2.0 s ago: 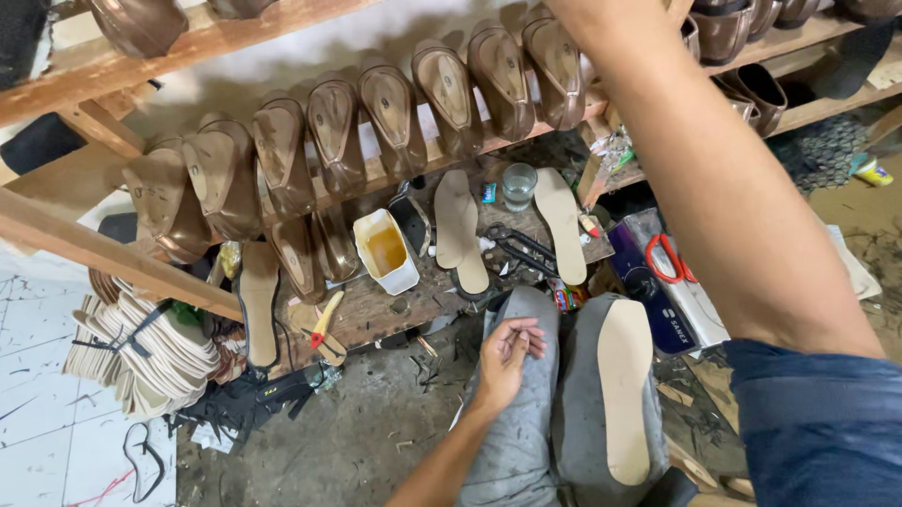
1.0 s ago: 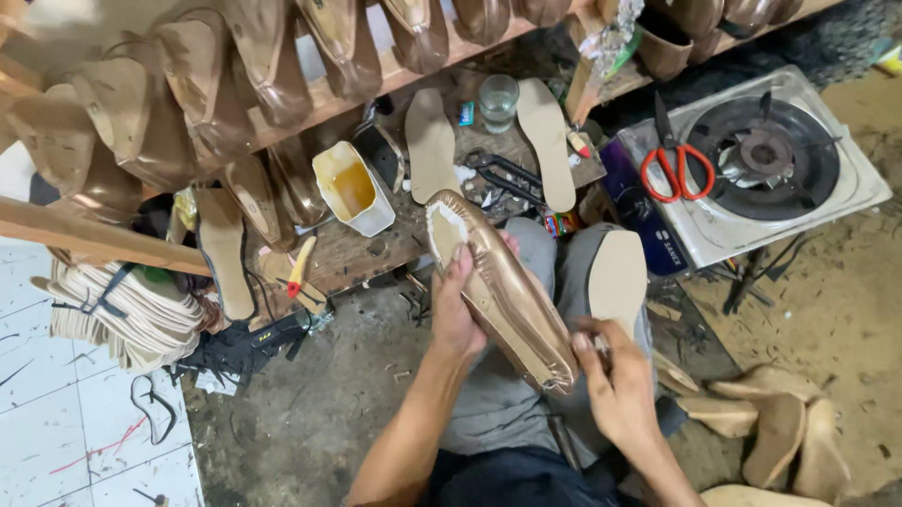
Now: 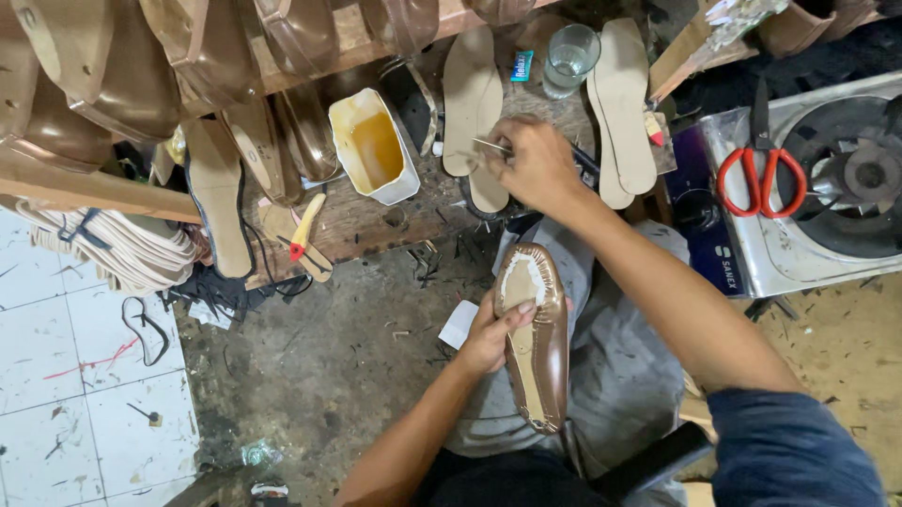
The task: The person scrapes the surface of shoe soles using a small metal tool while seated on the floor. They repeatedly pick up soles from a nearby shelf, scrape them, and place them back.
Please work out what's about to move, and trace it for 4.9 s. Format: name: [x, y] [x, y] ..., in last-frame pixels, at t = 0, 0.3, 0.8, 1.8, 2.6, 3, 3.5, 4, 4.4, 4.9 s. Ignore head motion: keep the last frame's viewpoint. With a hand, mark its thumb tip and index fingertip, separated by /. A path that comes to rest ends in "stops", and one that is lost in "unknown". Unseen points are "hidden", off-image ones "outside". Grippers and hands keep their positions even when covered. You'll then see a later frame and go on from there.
bronze shoe on a last: [533, 335] [539, 336] [546, 337] [567, 376] [540, 306] [534, 298] [559, 315] [525, 260] [528, 264] [579, 339]
beige sole with a cross mark: [467, 96] [471, 72] [627, 202] [634, 372] [570, 393] [560, 374] [528, 319] [516, 301] [516, 298] [556, 340]
thin metal scraping tool: [492, 145] [547, 164] [696, 215] hidden hidden hidden hidden hidden hidden [568, 415]
left hand: [532, 307]/[548, 283] [537, 307]/[547, 285] [544, 306]/[544, 281] [518, 324]/[580, 277] [567, 328]/[576, 287] [555, 319]/[558, 273] [491, 233]/[489, 211] [461, 208]/[459, 191] [460, 207]/[458, 192] [521, 257]/[527, 233]
right hand: [490, 161]/[496, 145] [453, 135]/[490, 71] [671, 249]/[626, 193] [635, 385]/[637, 379] [585, 380]/[587, 377] [567, 378]/[590, 357] [544, 394]/[564, 368] [544, 380]/[616, 351] [545, 384]/[563, 367] [569, 419]/[572, 403]

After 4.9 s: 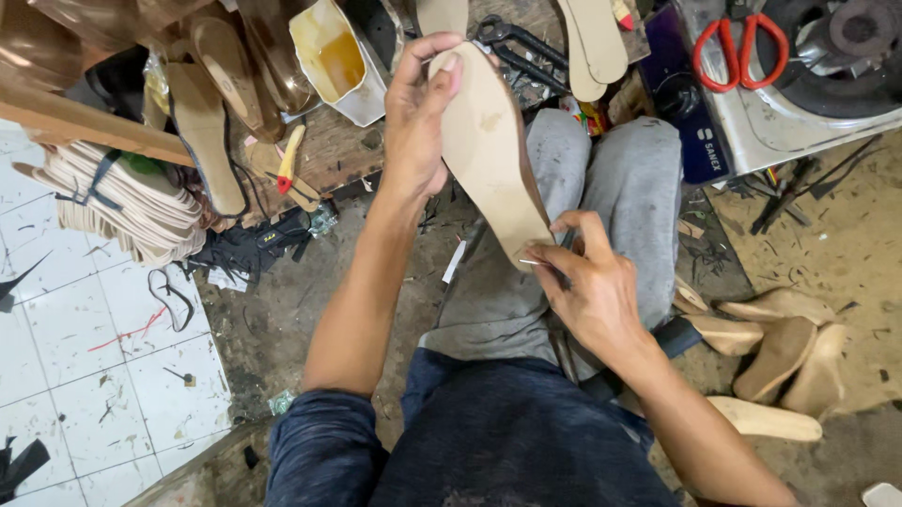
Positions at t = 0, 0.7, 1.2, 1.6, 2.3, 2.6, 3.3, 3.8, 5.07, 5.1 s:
bronze shoe on a last: [530, 169] [554, 210] [552, 220] [551, 227] [575, 211] [575, 210] [553, 235] [558, 212] hidden hidden
beige sole with a cross mark: [493, 152] [585, 197] [587, 194] [582, 199] [616, 162] [615, 162] [577, 215] [585, 191] [590, 173] [591, 173]
thin metal scraping tool: [533, 262] [574, 257] [572, 262] [655, 180] hidden hidden hidden [619, 95] [628, 195] [628, 195]
left hand: [453, 76]/[457, 49] [605, 140]/[605, 102] [561, 230]/[593, 154] [604, 227]/[614, 171] [638, 320]/[649, 299] [631, 326]/[651, 309] [612, 235]/[618, 185] [611, 226]/[615, 179] [593, 210]/[605, 178] [593, 209]/[605, 177]
right hand: [536, 268]/[534, 248] [554, 286]/[581, 208] [550, 286]/[576, 216] [623, 185]/[611, 192] [538, 276]/[530, 266] [536, 262]/[531, 254] [573, 151]/[573, 145] [608, 120]/[607, 114] [640, 208]/[633, 205] [640, 211]/[632, 207]

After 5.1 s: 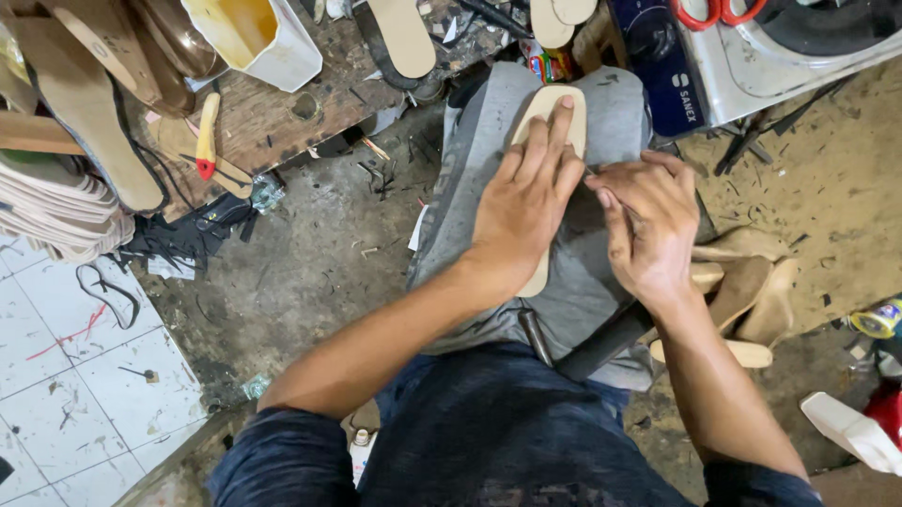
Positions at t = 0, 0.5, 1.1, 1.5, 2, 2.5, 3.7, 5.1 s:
bronze shoe on a last: hidden hidden hidden hidden hidden hidden [500, 256] [429, 146]
beige sole with a cross mark: [550, 141] [539, 171] [528, 198] [528, 176] [530, 170] [524, 185] [531, 219] [593, 228]
thin metal scraping tool: [591, 172] [547, 262] [532, 314] [522, 314] [509, 315] [497, 315] hidden hidden
left hand: [553, 182]/[564, 146] [549, 185]/[559, 143] [537, 188]/[558, 145] [541, 188]/[563, 146] [543, 188]/[561, 146] [534, 193]/[558, 148] [513, 142]/[512, 131] [335, 84]/[370, 57]
right hand: [603, 189]/[596, 186] [566, 286]/[556, 276] [539, 344]/[527, 324] [508, 337]/[494, 322] [503, 311]/[494, 294] [507, 346]/[492, 321] [527, 285]/[571, 233] [479, 266]/[497, 205]

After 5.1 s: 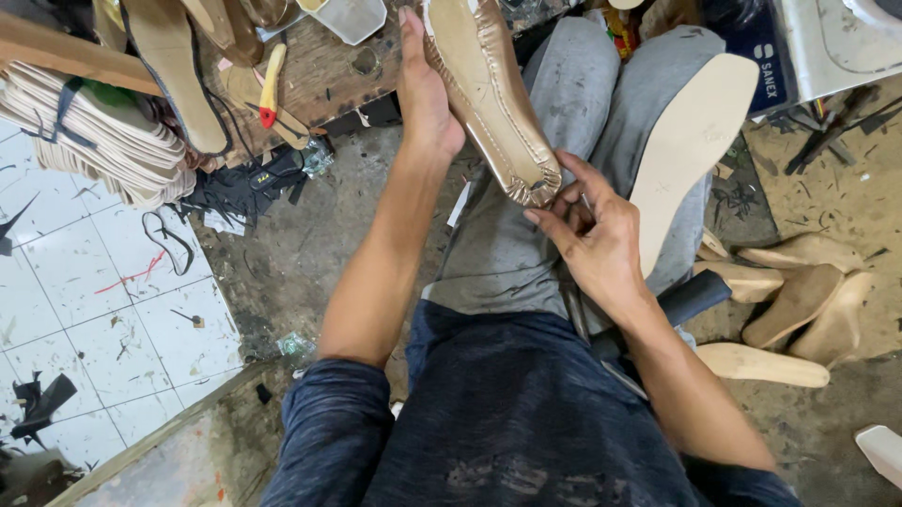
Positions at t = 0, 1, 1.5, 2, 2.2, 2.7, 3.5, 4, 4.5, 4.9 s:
bronze shoe on a last: [489, 96] outside hidden hidden hidden hidden hidden hidden hidden hidden
bronze shoe on a last: hidden hidden hidden hidden outside [527, 77] outside outside outside outside
beige sole with a cross mark: [682, 158] [682, 158] [682, 158] [682, 158] [682, 158] [703, 143] [580, 120] [578, 117] [573, 112] [537, 67]
left hand: [403, 21]/outside [565, 84]/[595, 70] [555, 87]/[579, 71] [531, 84]/[553, 60] [418, 58]/outside [537, 54]/[507, 5] [585, 22]/outside [576, 12]/outside [564, 12]/outside outside
right hand: [532, 215]/[559, 150] outside unknown

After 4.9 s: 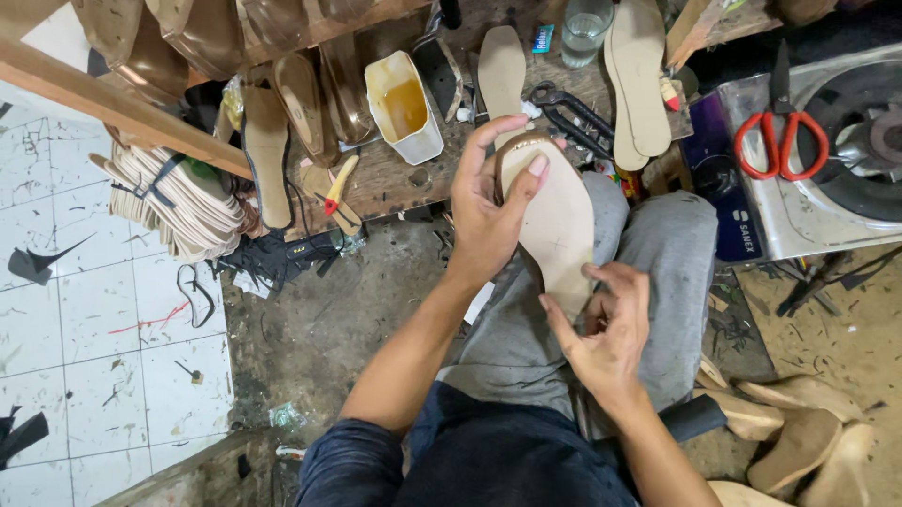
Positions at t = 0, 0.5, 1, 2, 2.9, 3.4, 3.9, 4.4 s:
bronze shoe on a last: [519, 146] [507, 236] [501, 232] [558, 293] [625, 186] [618, 228] [613, 256] [613, 249]
beige sole with a cross mark: [554, 228] [521, 209] [525, 207] [600, 261] [621, 252] [614, 248] [645, 245] [645, 239]
thin metal scraping tool: hidden hidden hidden [589, 356] [594, 332] [808, 286] hidden hidden
left hand: [540, 166]/[526, 124] [484, 137]/[472, 114] [472, 134]/[466, 115] [594, 194]/[601, 176] [587, 291]/[625, 234] [603, 297]/[628, 255] [637, 392]/[665, 371] [618, 389]/[663, 369]
right hand: [550, 299]/[596, 264] [548, 302]/[572, 274] [545, 297]/[622, 255] [577, 353]/[599, 298] [568, 347]/[614, 281] [693, 293]/[696, 269] [570, 337]/[566, 316] [567, 307]/[579, 290]

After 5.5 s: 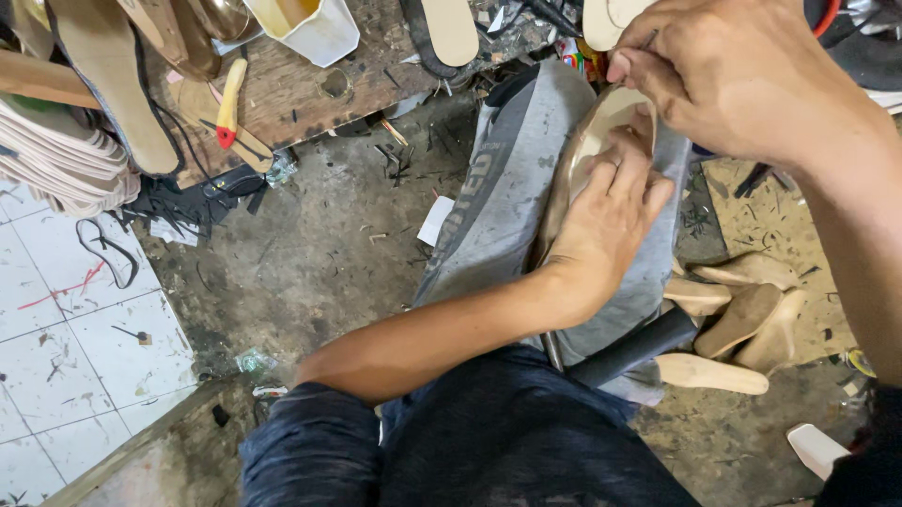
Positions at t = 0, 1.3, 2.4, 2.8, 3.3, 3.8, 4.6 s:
bronze shoe on a last: [561, 183] [574, 131] hidden hidden hidden [534, 247] [531, 149]
beige sole with a cross mark: [599, 148] [614, 137] [581, 203] [581, 215] [594, 161] [582, 216] [638, 231]
thin metal scraping tool: hidden [714, 85] [572, 312] [552, 340] [541, 314] [529, 285] [633, 276]
left hand: [624, 210]/[640, 160] [604, 204]/[626, 164] [581, 202]/[605, 162] [579, 206]/[610, 164] [602, 200]/[619, 168] [588, 148]/[584, 113] [466, 60]/[507, 42]
right hand: [628, 73]/[635, 65] [715, 80]/[695, 98] [588, 335]/[579, 321] [551, 368]/[545, 353] [526, 328]/[526, 316] [568, 272]/[609, 243] [625, 279]/[647, 240]

